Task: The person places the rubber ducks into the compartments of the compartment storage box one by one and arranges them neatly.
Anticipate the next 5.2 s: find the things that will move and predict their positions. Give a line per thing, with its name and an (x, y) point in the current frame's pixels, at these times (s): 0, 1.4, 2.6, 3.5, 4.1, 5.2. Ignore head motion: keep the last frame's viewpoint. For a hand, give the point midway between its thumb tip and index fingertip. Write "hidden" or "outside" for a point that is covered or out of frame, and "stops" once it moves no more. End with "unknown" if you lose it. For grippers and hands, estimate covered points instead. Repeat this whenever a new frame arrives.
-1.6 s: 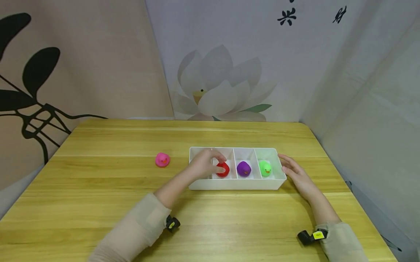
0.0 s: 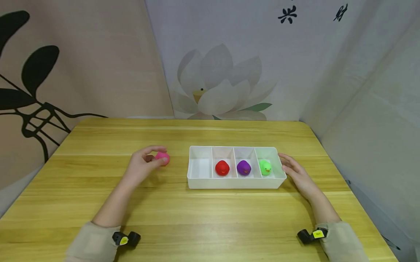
pink rubber duck: (163, 159) (163, 159) (168, 156) (186, 153) (194, 155) (201, 163)
left hand: (163, 154) (158, 157) (165, 153) (182, 152) (190, 153) (198, 162)

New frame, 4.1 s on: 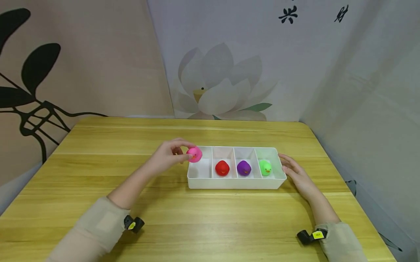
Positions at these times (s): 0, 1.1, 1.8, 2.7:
pink rubber duck: (194, 154) (201, 163) (201, 167) (201, 168)
left hand: (190, 153) (198, 162) (199, 164) (199, 167)

